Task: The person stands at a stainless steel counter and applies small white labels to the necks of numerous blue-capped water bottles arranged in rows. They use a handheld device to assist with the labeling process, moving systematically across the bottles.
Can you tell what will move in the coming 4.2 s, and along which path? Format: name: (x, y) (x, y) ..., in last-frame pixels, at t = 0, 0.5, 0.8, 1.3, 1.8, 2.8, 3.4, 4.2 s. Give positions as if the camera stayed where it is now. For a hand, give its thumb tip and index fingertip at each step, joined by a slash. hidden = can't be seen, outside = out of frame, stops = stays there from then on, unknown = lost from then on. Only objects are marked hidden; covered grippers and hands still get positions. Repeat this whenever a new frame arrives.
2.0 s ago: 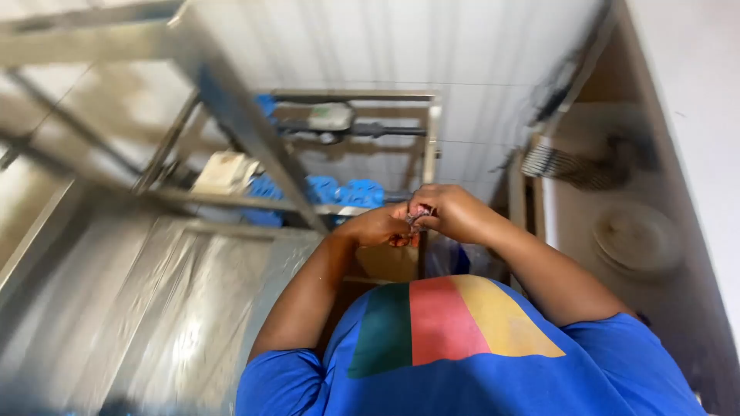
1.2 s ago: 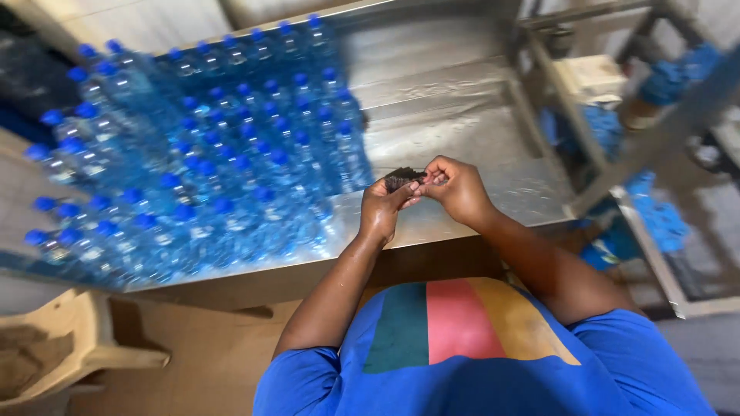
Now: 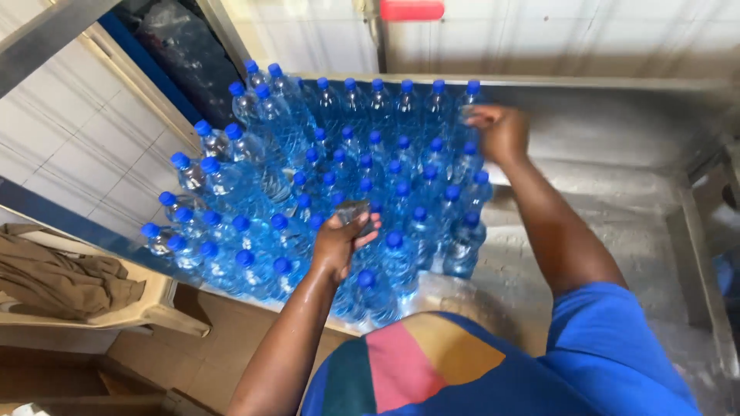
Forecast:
stack of clear plastic neck seals: (353, 213) (343, 209) (333, 204) (339, 200) (335, 198) (323, 197) (320, 199) (309, 205)
clear plastic neck seal: (468, 114) (476, 83) hidden hidden hidden hidden hidden hidden
clear plastic neck seal: hidden hidden hidden (358, 190) (383, 161) hidden hidden hidden
clear plastic neck seal: hidden hidden hidden hidden hidden hidden (345, 186) (414, 73)
left hand: (367, 216)/(368, 208) (355, 209)/(355, 201) (352, 202)/(344, 195) (360, 197)/(352, 191) (356, 193)/(347, 188) (340, 193)/(333, 187) (340, 194)/(329, 187) (320, 199)/(317, 194)
right hand: (467, 118)/(470, 108) (480, 66)/(476, 62) (462, 87)/(465, 63) (363, 191)/(360, 185) (402, 150)/(380, 150) (389, 114)/(391, 100) (352, 185)/(350, 181) (411, 72)/(418, 66)

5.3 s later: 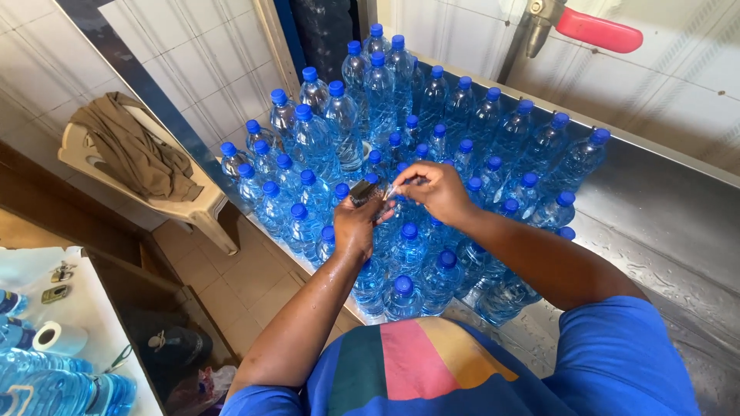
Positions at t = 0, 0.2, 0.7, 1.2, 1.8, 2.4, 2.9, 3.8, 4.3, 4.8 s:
stack of clear plastic neck seals: (363, 192) (370, 195) (364, 191) (365, 192) (368, 191) (415, 234) (446, 260) (365, 194) (367, 194) (375, 197)
clear plastic neck seal: (390, 192) (394, 200) (500, 92) hidden hidden hidden hidden hidden hidden hidden
clear plastic neck seal: hidden hidden hidden hidden (394, 189) (454, 96) (468, 76) hidden hidden hidden
left hand: (385, 195)/(379, 186) (391, 196)/(382, 189) (382, 190)/(381, 188) (377, 191)/(378, 185) (391, 194)/(382, 184) (430, 241)/(430, 234) (436, 260)/(448, 250) (393, 195)/(384, 186) (389, 197)/(380, 189) (395, 195)/(390, 192)
right hand: (398, 192)/(397, 183) (410, 195)/(398, 196) (499, 89)/(506, 88) (499, 104)/(488, 78) (393, 185)/(393, 180) (454, 94)/(454, 88) (472, 68)/(476, 67) (390, 192)/(386, 184) (403, 192)/(401, 182) (418, 193)/(403, 190)

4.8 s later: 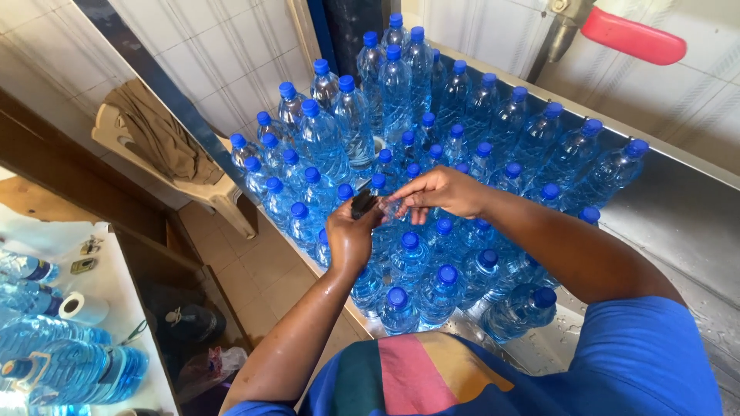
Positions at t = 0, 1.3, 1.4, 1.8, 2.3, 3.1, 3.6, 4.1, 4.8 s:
stack of clear plastic neck seals: (364, 205) (436, 265) (435, 265) (395, 218) (484, 270) (510, 273) (512, 265) (525, 279) (518, 275)
clear plastic neck seal: hidden hidden hidden hidden (495, 290) (548, 303) hidden hidden hidden
left hand: (386, 204)/(381, 200) (425, 258)/(436, 255) (426, 257)/(440, 254) (418, 224)/(415, 217) (494, 291)/(498, 274) (525, 291)/(529, 280) (524, 282)/(530, 266) (542, 296)/(544, 279) (537, 295)/(537, 284)
right hand: (410, 203)/(395, 199) (440, 72)/(447, 49) (449, 65)/(453, 33) (431, 230)/(436, 207) (502, 295)/(507, 288) (560, 313)/(556, 296) (557, 300)/(547, 282) (546, 298)/(555, 294) (552, 293)/(558, 286)

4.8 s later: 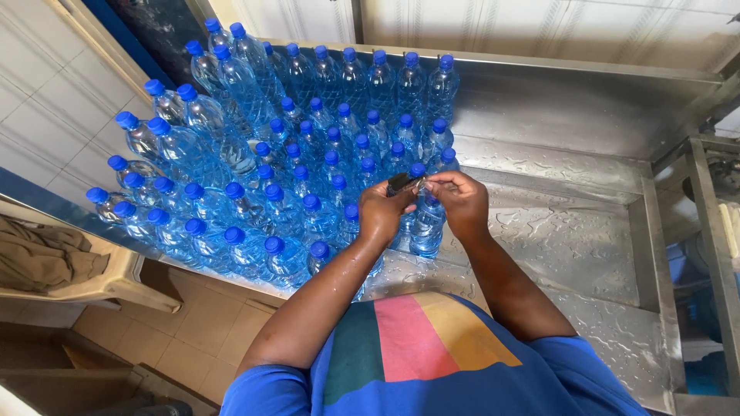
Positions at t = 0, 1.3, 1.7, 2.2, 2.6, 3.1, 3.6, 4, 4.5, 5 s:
stack of clear plastic neck seals: (399, 183) (379, 169) (375, 174) (345, 164) (339, 170) (347, 168) (361, 173) (364, 174) (356, 171) (361, 168)
clear plastic neck seal: hidden hidden (395, 173) (385, 186) hidden hidden hidden hidden hidden hidden
clear plastic neck seal: hidden hidden hidden hidden hidden hidden (383, 167) (390, 178) (452, 153) hidden
left hand: (418, 189)/(415, 182) (394, 171)/(390, 163) (388, 181)/(386, 176) (359, 167)/(352, 159) (353, 171)/(346, 161) (360, 166)/(355, 157) (383, 174)/(374, 167) (377, 181)/(372, 175) (372, 176)/(366, 167) (377, 173)/(369, 164)
right hand: (427, 182)/(429, 176) (396, 190)/(399, 164) (400, 175)/(405, 170) (390, 190)/(386, 182) (377, 177)/(373, 172) (386, 204)/(373, 186) (381, 176)/(385, 170) (394, 178)/(399, 170) (454, 156)/(453, 151) (444, 164)/(436, 144)

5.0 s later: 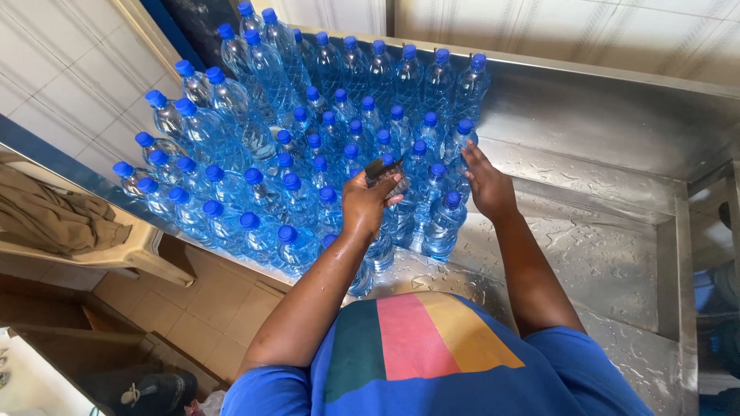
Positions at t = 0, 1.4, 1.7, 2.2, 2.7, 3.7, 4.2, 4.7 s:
stack of clear plastic neck seals: (382, 169) (364, 168) (362, 166) (366, 167) (368, 165) (358, 166) (360, 171) (344, 173)
clear plastic neck seal: hidden hidden hidden hidden hidden hidden (386, 164) (425, 115)
left hand: (398, 175)/(390, 165) (378, 167)/(372, 158) (374, 166)/(368, 157) (388, 170)/(378, 162) (383, 173)/(378, 163) (378, 163)/(371, 157) (385, 171)/(375, 162) (366, 170)/(358, 166)
right hand: (468, 170)/(461, 149) (413, 143)/(415, 139) (397, 172)/(403, 146) (393, 163)/(393, 162) (409, 172)/(401, 163) (427, 138)/(439, 108) (395, 164)/(393, 157) (425, 122)/(420, 110)

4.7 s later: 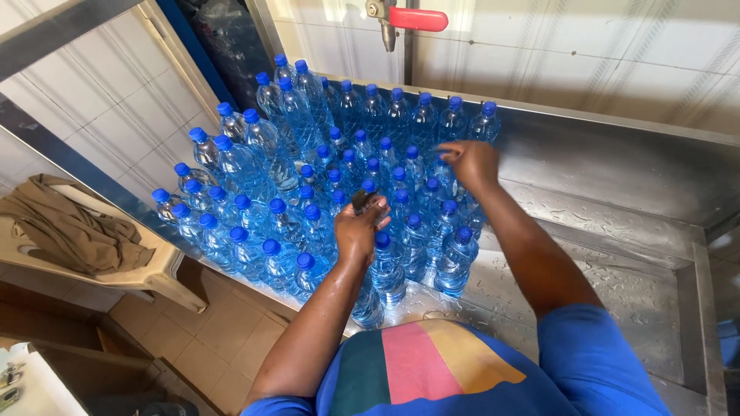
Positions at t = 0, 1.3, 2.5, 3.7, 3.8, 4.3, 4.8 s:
stack of clear plastic neck seals: (364, 201) (363, 203) (352, 206) (344, 208) (343, 207) (345, 208) (328, 205)
left hand: (385, 199)/(377, 196) (381, 201)/(374, 196) (364, 203)/(360, 200) (365, 208)/(359, 204) (361, 207)/(356, 204) (369, 203)/(362, 204) (340, 199)/(335, 198)
right hand: (440, 159)/(435, 148) (404, 182)/(401, 163) (408, 193)/(404, 193) (372, 202)/(377, 197) (382, 196)/(383, 192) (385, 202)/(373, 200) (384, 204)/(381, 201)

